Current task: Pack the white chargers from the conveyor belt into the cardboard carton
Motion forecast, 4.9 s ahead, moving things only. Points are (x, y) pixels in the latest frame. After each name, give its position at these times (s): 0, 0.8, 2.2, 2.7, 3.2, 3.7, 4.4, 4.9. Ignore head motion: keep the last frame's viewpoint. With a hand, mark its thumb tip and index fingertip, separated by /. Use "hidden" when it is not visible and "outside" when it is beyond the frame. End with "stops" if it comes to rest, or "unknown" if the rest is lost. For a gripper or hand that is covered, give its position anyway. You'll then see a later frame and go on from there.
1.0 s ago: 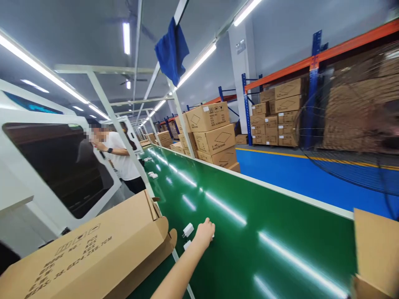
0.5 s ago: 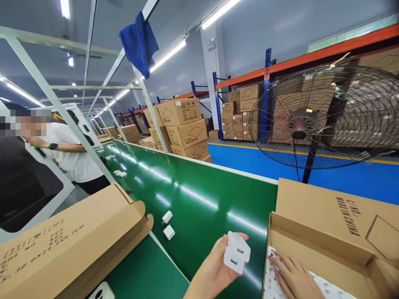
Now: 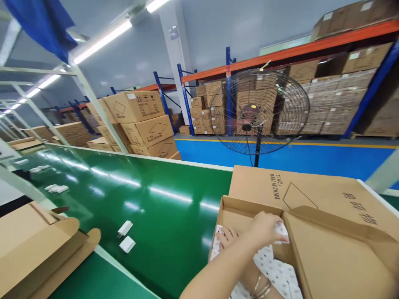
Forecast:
pair of white chargers: (281, 232) (285, 241) hidden hidden hidden hidden hidden hidden
pair of white chargers: (127, 237) (127, 237) (160, 241) (169, 244) (170, 250) (176, 261) (222, 288) (230, 284)
left hand: (289, 242)/(284, 225) (292, 247)/(283, 234) (154, 256)/(155, 246) (158, 245)/(149, 233) (157, 253)/(158, 235) (161, 251)/(158, 251) outside/(193, 292) outside/(196, 282)
right hand: (220, 243)/(215, 237) (220, 243)/(215, 235) (220, 245)/(215, 237) (220, 246)/(216, 236) (219, 246)/(216, 236) (220, 246)/(215, 237) (200, 269)/(184, 281) (199, 282)/(179, 285)

